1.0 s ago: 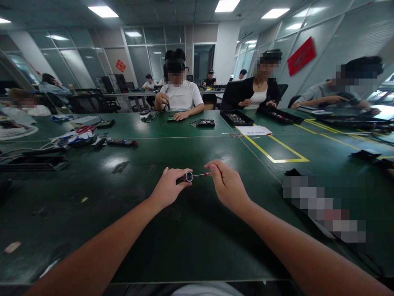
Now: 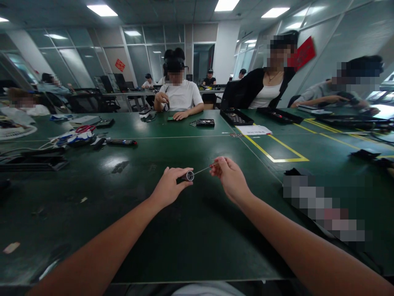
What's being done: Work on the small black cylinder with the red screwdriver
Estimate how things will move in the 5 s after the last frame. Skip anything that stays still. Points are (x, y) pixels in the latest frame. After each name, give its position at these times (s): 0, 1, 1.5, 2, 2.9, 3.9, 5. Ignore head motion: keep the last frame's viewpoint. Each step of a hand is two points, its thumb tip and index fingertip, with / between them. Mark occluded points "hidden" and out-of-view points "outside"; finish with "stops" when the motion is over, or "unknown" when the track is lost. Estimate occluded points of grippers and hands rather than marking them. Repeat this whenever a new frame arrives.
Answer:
right hand: (217, 156)/(214, 162) (214, 163)/(210, 164) (212, 165)/(206, 168) (212, 164)/(208, 163) (215, 160)/(211, 163) (219, 160)/(218, 166) (215, 161)/(208, 167)

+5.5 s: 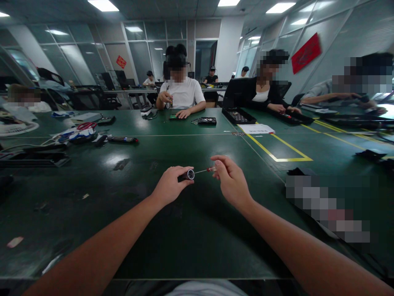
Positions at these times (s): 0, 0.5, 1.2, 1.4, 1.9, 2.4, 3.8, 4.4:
right hand: (216, 160)/(210, 162) (220, 156)/(217, 164) (218, 158)/(213, 163) (216, 159)/(210, 167) (215, 161)/(209, 163) (221, 156)/(218, 164) (212, 163)/(209, 167) (210, 166)/(207, 168)

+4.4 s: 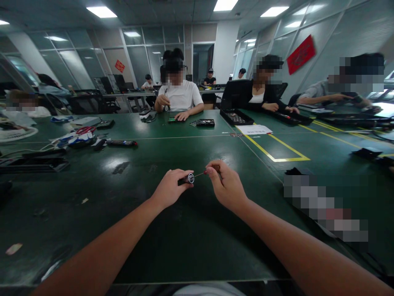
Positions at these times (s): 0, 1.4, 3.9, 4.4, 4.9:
small black cylinder with silver rim: (187, 179) (194, 178) hidden hidden (72, 171)
red screwdriver: (205, 173) (213, 166) (208, 169) stops
left hand: (191, 185)/(195, 173) (199, 183)/(200, 178) unknown
right hand: (208, 168)/(205, 170) (219, 159)/(215, 163) (212, 162)/(208, 166) stops

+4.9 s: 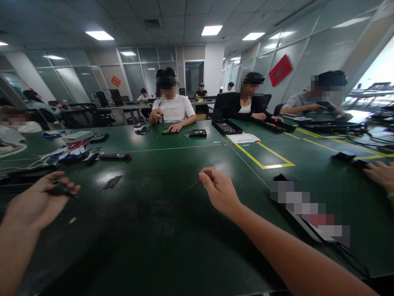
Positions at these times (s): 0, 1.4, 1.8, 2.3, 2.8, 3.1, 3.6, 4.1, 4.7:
small black cylinder with silver rim: (62, 189) (177, 190) stops
left hand: (62, 184)/(63, 175) (182, 195)/(185, 183) stops
right hand: (201, 174)/(199, 178) (197, 185)/(194, 182) (201, 180)/(195, 177) (200, 179)/(196, 175) (200, 179)/(195, 177) (200, 179)/(195, 181) (207, 169)/(204, 177) (205, 172)/(202, 177) (202, 177)/(200, 179)

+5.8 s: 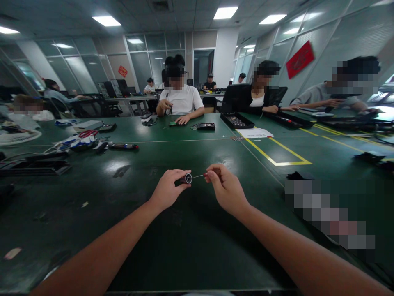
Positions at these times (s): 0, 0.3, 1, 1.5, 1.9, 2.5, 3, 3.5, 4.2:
right hand: (209, 172)/(206, 172) (213, 169)/(210, 171) (209, 172)/(206, 173) (209, 172)/(206, 173) (210, 171)/(207, 171) (214, 168)/(208, 168) (213, 168)/(208, 168) (218, 161)/(215, 168) (216, 166)/(211, 169)

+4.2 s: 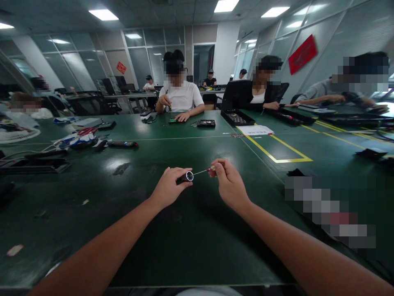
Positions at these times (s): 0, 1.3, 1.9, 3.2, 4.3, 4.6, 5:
small black cylinder with silver rim: (186, 177) (184, 177) (186, 179) (186, 179) (187, 180) (187, 178) (179, 171)
left hand: (190, 182)/(192, 170) (188, 182)/(191, 170) (189, 184)/(194, 172) (189, 184)/(194, 172) (190, 185)/(194, 173) (190, 184)/(193, 173) (184, 175)/(185, 163)

